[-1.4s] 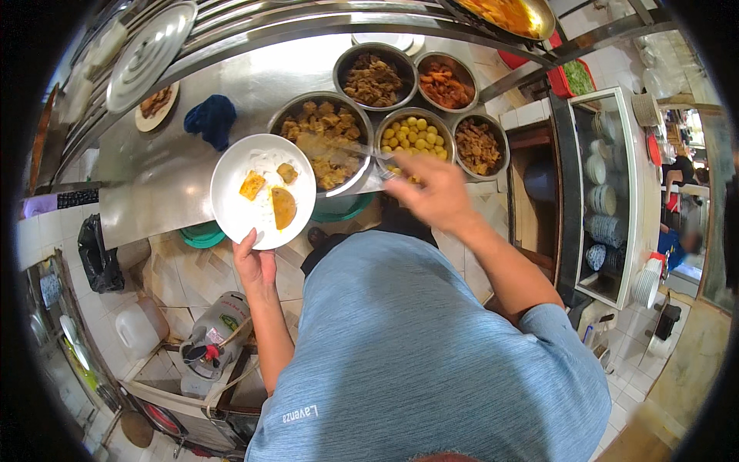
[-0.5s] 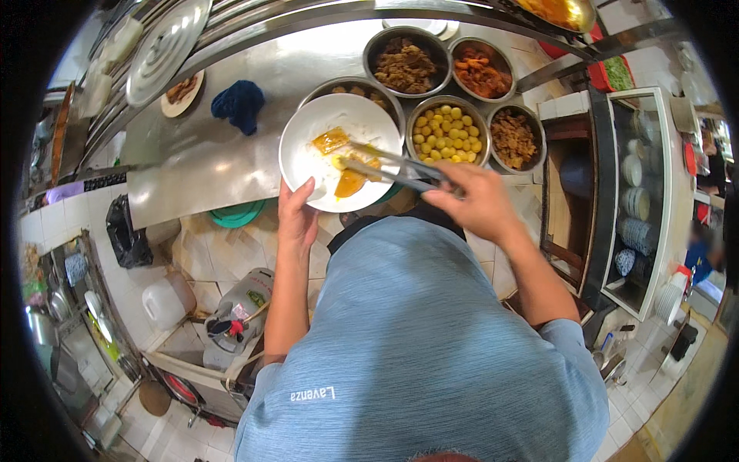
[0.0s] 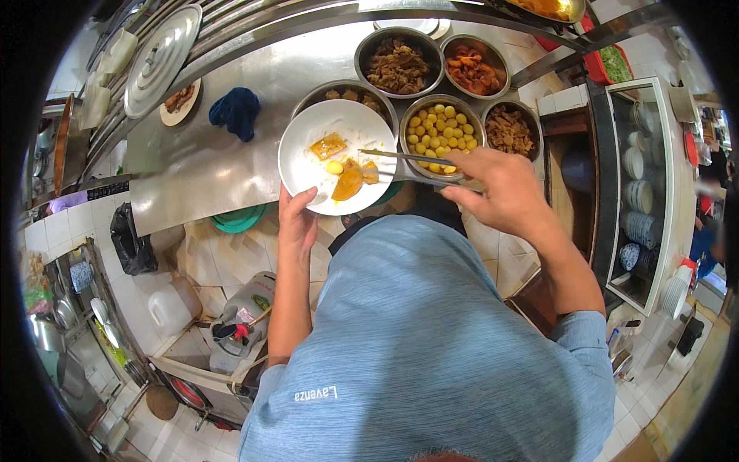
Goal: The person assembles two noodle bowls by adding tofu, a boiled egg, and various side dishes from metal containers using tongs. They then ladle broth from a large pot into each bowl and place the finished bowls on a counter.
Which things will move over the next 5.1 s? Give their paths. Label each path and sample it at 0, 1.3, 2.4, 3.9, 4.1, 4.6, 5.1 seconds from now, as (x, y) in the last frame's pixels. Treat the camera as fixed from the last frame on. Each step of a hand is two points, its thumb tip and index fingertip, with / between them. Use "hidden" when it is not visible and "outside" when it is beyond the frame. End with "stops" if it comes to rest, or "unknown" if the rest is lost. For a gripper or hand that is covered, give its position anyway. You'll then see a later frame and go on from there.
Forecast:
white bowl: (337, 157) (339, 171) (392, 154) (360, 177) (357, 175) (351, 172) (389, 137)
metal tongs: (413, 167) (514, 79) (523, 98) outside outside (605, 9) (619, 17)
small yellow boiled egg: (334, 167) (328, 209) (373, 187) (348, 218) (346, 217) (340, 215) (370, 181)
orange shrimp: hidden hidden hidden (350, 189) (348, 188) (341, 186) (374, 149)
left hand: (313, 190)/(301, 161) (311, 203)/(302, 179) (357, 173)/(354, 153) (321, 212)/(316, 182) unknown
right hand: (447, 192)/(450, 164) (522, 87)/(525, 97) (549, 128)/(546, 119) outside outside (619, 22)/(625, 17) (636, 44)/(638, 36)

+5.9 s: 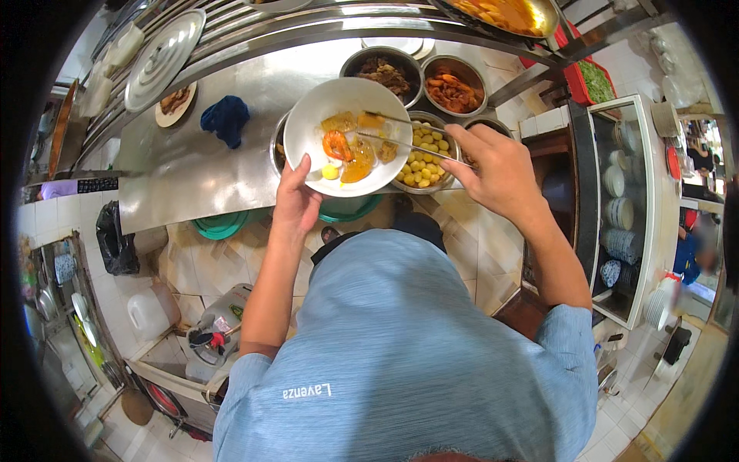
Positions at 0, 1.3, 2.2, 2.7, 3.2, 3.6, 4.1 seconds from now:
white bowl: (348, 137) (273, 202) (334, 314) (371, 416) (409, 444) (469, 424) (496, 411)
metal tongs: (413, 135) (411, 80) (313, 296) (362, 454) outside (435, 455) (449, 437)
small yellow boiled egg: (330, 172) (272, 238) (356, 335) (393, 418) (426, 438) (477, 414) (502, 401)
orange shrimp: (336, 146) (267, 216) (337, 324) (377, 418) (415, 443) (474, 421) (501, 407)
yellow-orange sauced food piece: (369, 120) (283, 177) (322, 291) (358, 413) (395, 449) (459, 432) (488, 419)
brown meat pieces: hidden hidden (300, 311) (350, 427) (402, 453) (473, 432) (501, 416)
left hand: (303, 156)/(312, 141) (251, 237)/(249, 218) (345, 348)/(326, 336) (389, 428)/(371, 421) (429, 445)/(424, 441) (486, 421)/(485, 414) (512, 404)/(510, 398)
right hand: (448, 164)/(452, 133) (435, 89)/(438, 89) (350, 253)/(324, 236) (359, 416)/(340, 415) (374, 461)/(367, 460) (424, 450)/(417, 447) (439, 431)/(429, 429)

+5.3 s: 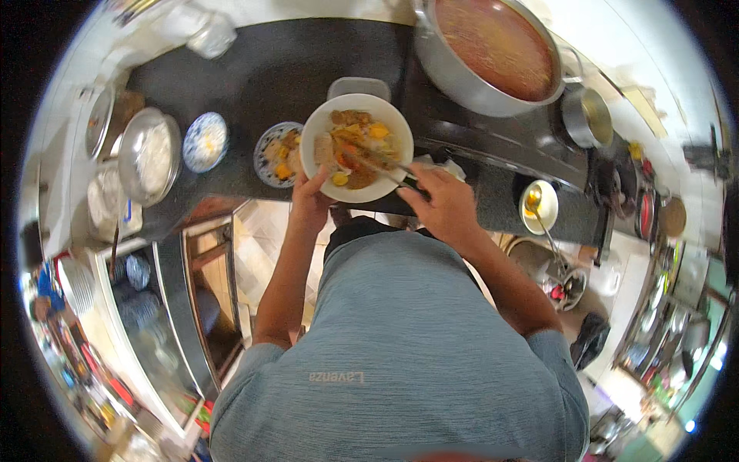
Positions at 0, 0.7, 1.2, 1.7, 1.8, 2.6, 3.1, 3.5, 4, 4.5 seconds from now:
white bowl: (357, 148) (334, 156) (361, 141) (384, 129) (384, 123) (347, 138) (384, 73) (421, 36) (479, 31) (511, 72)
metal tongs: (381, 164) (594, 120) stops
metal ladle: (544, 228) (544, 228) (542, 226) (589, 234) (613, 206) (535, 72) (563, 102) (570, 94) (614, 75) (605, 92)
small yellow boiled egg: (339, 178) (320, 190) (341, 175) (358, 166) (357, 160) (326, 179) (351, 116) (389, 71) (437, 75) (479, 82)
orange shrimp: (344, 155) (330, 168) (355, 154) (376, 142) (377, 137) (341, 153) (373, 87) (410, 49) (473, 40) (501, 72)
yellow-orange sauced food piece: (378, 132) (357, 139) (386, 122) (413, 110) (412, 105) (374, 116) (418, 53) (451, 27) (503, 28) hidden
brown meat pieces: (350, 118) (333, 123) (358, 105) (383, 95) (383, 86) (341, 104) (379, 33) (417, 5) (475, 7) hidden
pale sausage slice: (323, 149) (307, 162) (326, 139) (346, 128) (344, 121) (309, 145) (335, 71) (374, 27) hidden hidden
left hand: (321, 167)/(321, 154) (298, 178)/(300, 164) (317, 166)/(320, 145) (331, 142)/(352, 125) (328, 135)/(346, 117) (293, 161)/(309, 139) (316, 88)/(339, 70) (368, 32)/(379, 23) (444, 8)/(441, 15) (477, 34)/(473, 44)
right hand: (400, 193)/(408, 166) (596, 125)/(593, 143) (555, 256)/(554, 252) (628, 266)/(612, 254) (658, 262)/(641, 244) (540, 80)/(541, 74) (603, 110)/(590, 110) (624, 117)/(613, 116) (679, 119)/(667, 113) (670, 140)/(649, 131)

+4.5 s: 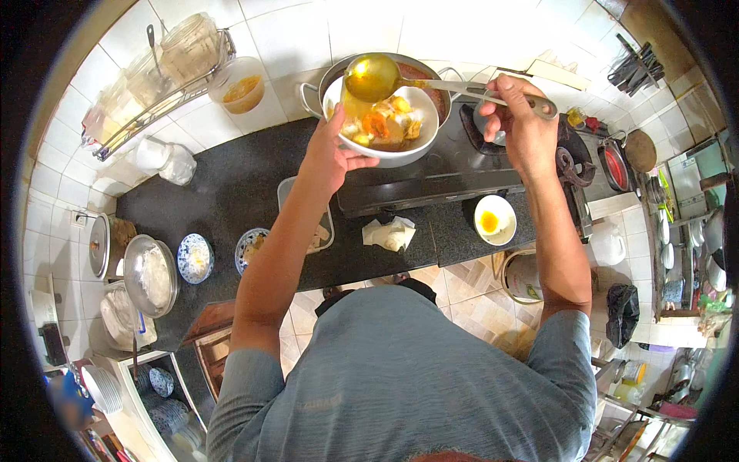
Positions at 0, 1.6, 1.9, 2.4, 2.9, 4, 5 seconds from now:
white bowl: (381, 119) (351, 115) (364, 130) (302, 156) (208, 267) (213, 279) (209, 265)
metal ladle: (445, 87) (471, 86) (430, 104) (405, 91) (446, 73) (467, 79) (414, 107)
blue patterned bowl of toppings: (251, 248) (251, 248) (251, 248) (251, 248) (251, 248) (251, 248) (251, 275)
small yellow boiled egg: (361, 140) (338, 143) (349, 156) (303, 187) (232, 284) (232, 293) hidden
orange shrimp: (374, 124) (349, 125) (335, 139) (310, 165) (226, 264) (227, 281) hidden
left hand: (337, 107)/(350, 112) (314, 120)/(323, 117) (322, 129)/(334, 126) (274, 172)/(284, 156) (211, 286)/(208, 276) (217, 297)/(219, 292) (253, 301)/(250, 287)
right hand: (504, 76)/(488, 86) (537, 78)/(524, 85) (502, 103)/(485, 109) (494, 87)/(483, 88) (506, 81)/(499, 85) (515, 88)/(508, 89) (417, 111)/(421, 115)

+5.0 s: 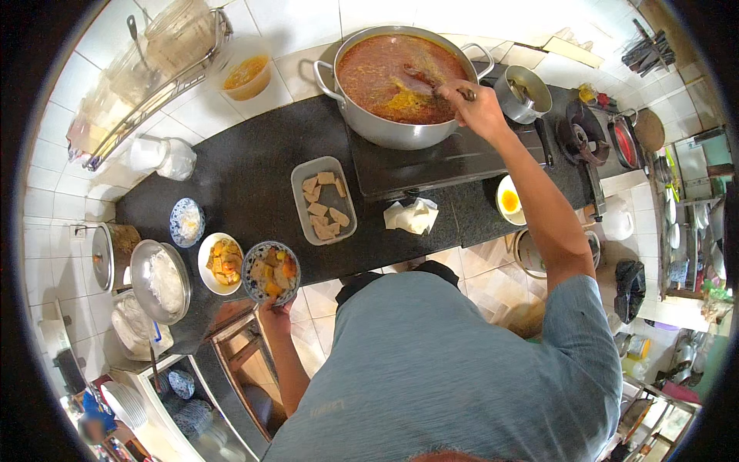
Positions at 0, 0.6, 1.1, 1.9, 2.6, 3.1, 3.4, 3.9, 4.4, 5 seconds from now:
metal ladle: (439, 85) (486, 89) (507, 59) (510, 87) (477, 103) (523, 86) (525, 100) (566, 160) (564, 214) (525, 226)
blue patterned bowl of toppings: (271, 273) (315, 143) (358, 85) (387, 108) (341, 113) (363, 110) (406, 104) (444, 153) (420, 192) (313, 431)
left hand: (273, 298)/(268, 282) (272, 163)/(294, 147) (328, 83)/(342, 91) (348, 107)/(365, 110) (301, 121)/(327, 120) (329, 113)/(346, 114) (372, 104)/(382, 106) (401, 156)/(412, 146) (377, 215)/(389, 197) (312, 441)/(306, 422)
right hand: (445, 91)/(447, 95) (529, 81)/(520, 86) (565, 55)/(553, 58) (560, 111)/(545, 107) (495, 113)/(491, 115) (581, 92)/(567, 94) (599, 109)/(581, 111) (593, 202)/(584, 191) (598, 238)/(588, 238) (506, 240)/(498, 243)

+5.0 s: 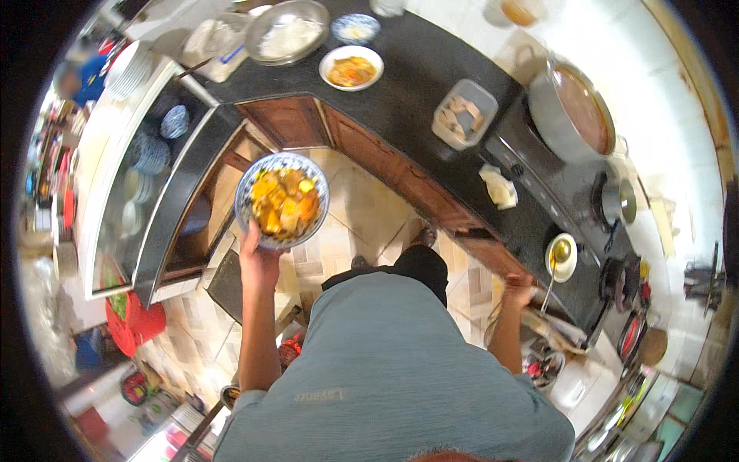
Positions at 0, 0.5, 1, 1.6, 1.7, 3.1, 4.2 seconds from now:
white bowl: (351, 68) (351, 68) (368, 80) (172, 110) (150, 115) (88, 135) (88, 135)
blue patterned bowl of toppings: (282, 200) (160, 213) (103, 201) (84, 179) (85, 179) (71, 179) (71, 179)
orange shrimp: hidden hidden hidden (161, 117) (140, 122) (93, 135) (93, 135)
left hand: (255, 218)/(268, 204) (149, 246)/(158, 229) (99, 233)/(107, 223) (83, 193)/(90, 189) (84, 192)/(91, 189) (102, 228)/(95, 232) (96, 223)/(90, 228)
right hand: (531, 273)/(524, 270) (370, 99)/(369, 94) (389, 99)/(388, 92) (199, 110)/(206, 103) (172, 114)/(182, 105) (113, 139)/(113, 129) (108, 137)/(108, 130)

